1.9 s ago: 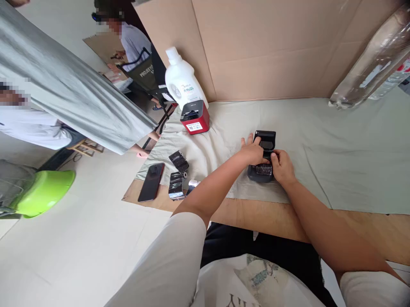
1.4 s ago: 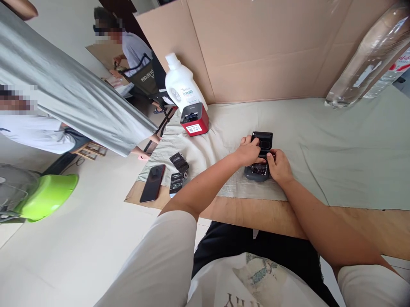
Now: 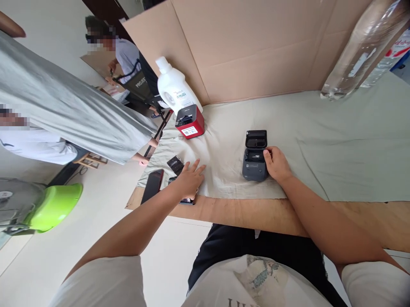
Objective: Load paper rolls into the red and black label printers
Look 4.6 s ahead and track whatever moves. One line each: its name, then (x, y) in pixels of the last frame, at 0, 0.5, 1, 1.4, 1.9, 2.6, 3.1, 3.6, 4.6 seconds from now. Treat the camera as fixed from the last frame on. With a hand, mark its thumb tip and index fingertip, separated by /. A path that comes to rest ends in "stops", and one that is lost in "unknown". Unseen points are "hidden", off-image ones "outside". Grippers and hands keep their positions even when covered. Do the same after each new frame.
black marbled paper roll: (187, 199) (187, 187) stops
white paper roll with black tail: hidden (200, 189) (256, 152) (258, 154) (259, 155) (259, 155) (257, 155) (255, 156) hidden
left hand: (191, 196)/(202, 185) (194, 187)/(201, 189) (253, 158)/(258, 150) (253, 158)/(257, 154) (258, 157)/(262, 154) (259, 157)/(262, 156) (259, 158)/(261, 154) (246, 138)/(245, 128) (244, 158)/(249, 153)
right hand: (265, 149)/(264, 151) (264, 149)/(263, 151) (266, 149)/(263, 151) (269, 146)/(264, 150) (268, 147)/(264, 150) (265, 150)/(262, 149) (266, 151)/(262, 149) (268, 149)/(264, 148) (259, 156)/(255, 158)

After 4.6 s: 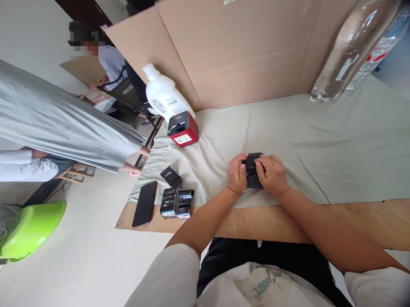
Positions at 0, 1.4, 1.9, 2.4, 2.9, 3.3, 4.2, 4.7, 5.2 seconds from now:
black label printer: (254, 170) (323, 113) (329, 115) stops
red label printer: (183, 130) (183, 130) (184, 130) (196, 130) (255, 155) (252, 156) (253, 156) (252, 156) (251, 154)
black marbled paper roll: hidden hidden hidden hidden hidden hidden (252, 152) (253, 147) (190, 174)
left hand: (242, 165)/(247, 159) (260, 187)/(262, 173) (165, 131)/(168, 131) (180, 130)/(182, 127) (237, 161)/(232, 153) (234, 157)/(233, 142) (251, 143)/(250, 142) (257, 151)/(253, 145) (190, 167)/(188, 160)
right hand: (258, 162)/(253, 164) (313, 123)/(332, 107) (215, 133)/(218, 120) (207, 146)/(205, 128) (267, 180)/(268, 157) (248, 176)/(252, 155) (270, 166)/(266, 148) (267, 166)/(264, 150) (266, 165)/(264, 150)

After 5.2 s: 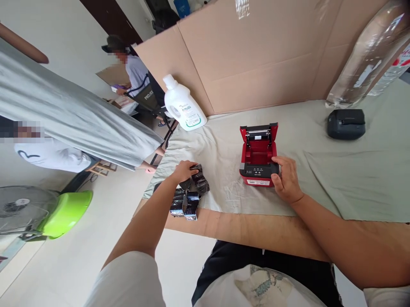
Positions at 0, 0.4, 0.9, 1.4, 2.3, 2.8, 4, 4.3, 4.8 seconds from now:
red label printer: (259, 160) (259, 160) (262, 156) (264, 155) (258, 158) (255, 159) (257, 158) (258, 158) (246, 151)
black paper roll: (186, 183) (182, 179) (242, 165) (261, 157) (258, 162) hidden hidden hidden hidden
left hand: (200, 170)/(197, 163) (185, 173)/(181, 169) (241, 169)/(243, 157) (263, 160)/(262, 152) (243, 133)/(243, 122) (239, 165)/(245, 152) (242, 162)/(241, 148) (249, 162)/(250, 150) (230, 156)/(237, 149)
right hand: (273, 174)/(271, 159) (272, 174)/(271, 160) (262, 176)/(273, 157) (264, 178)/(261, 172) (264, 178)/(260, 175) (260, 177)/(261, 166) (258, 179)/(263, 168) (257, 181)/(282, 157) (259, 181)/(277, 156)

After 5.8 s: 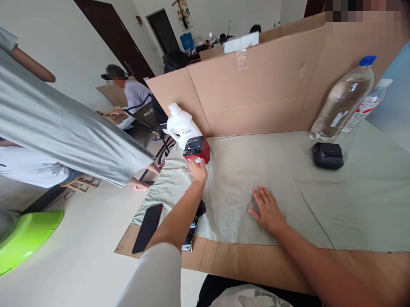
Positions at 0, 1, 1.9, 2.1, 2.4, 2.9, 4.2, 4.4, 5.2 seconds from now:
black label printer: (327, 155) (327, 155) (262, 193) (257, 200) (258, 201) (258, 202) (258, 198) stops
right hand: (251, 207)/(251, 191) (302, 190)/(311, 179) (260, 202)/(272, 182) (250, 210)/(264, 192) (257, 215)/(261, 201) (262, 202)/(267, 193) (264, 184)/(261, 179) (265, 190)/(261, 184) (256, 196)/(258, 195)

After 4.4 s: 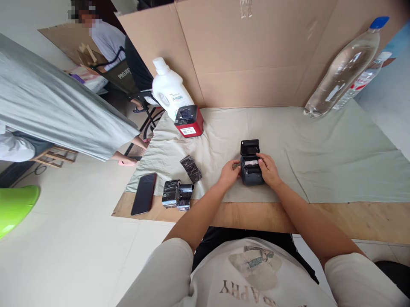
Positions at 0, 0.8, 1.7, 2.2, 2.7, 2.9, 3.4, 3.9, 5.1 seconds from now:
black label printer: (251, 165) (252, 166) (252, 166) (253, 163) (251, 168) (252, 169) (251, 168) (250, 163) (318, 127)
black marbled paper roll: (184, 195) (186, 195) (241, 160) (251, 167) (249, 173) hidden hidden hidden hidden
white paper roll with black tail: (251, 162) (250, 162) (209, 193) (197, 194) (184, 195) stops
left hand: (240, 168)/(241, 161) (187, 193)/(194, 188) (243, 161)/(240, 154) (252, 161)/(253, 160) (244, 159)/(247, 152) (250, 174)/(250, 164) (245, 179)/(244, 167) (238, 194)/(240, 181) (172, 122)/(176, 124)
right hand: (260, 158)/(255, 154) (250, 166)/(251, 165) (208, 197)/(207, 188) (256, 184)/(252, 180) (255, 183)/(253, 178) (250, 182)/(254, 167) (245, 183)/(252, 163) (244, 171)/(252, 154) (203, 135)/(206, 121)

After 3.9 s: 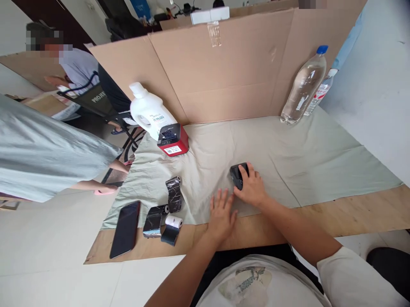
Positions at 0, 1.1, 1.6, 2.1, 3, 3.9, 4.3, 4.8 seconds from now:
black label printer: (239, 175) (294, 133) stops
red label printer: (173, 140) (170, 140) (194, 145) (239, 168) stops
black paper roll: hidden hidden hidden hidden hidden (243, 170) (242, 168) (188, 181)
left hand: (231, 210)/(232, 196) (153, 144)/(159, 145) (181, 146)/(183, 145) unknown
right hand: (235, 184)/(239, 166) (188, 152)/(190, 138) (204, 162)/(204, 143) (251, 194)/(256, 171) (245, 180)/(247, 168) (261, 165)/(253, 161) stops

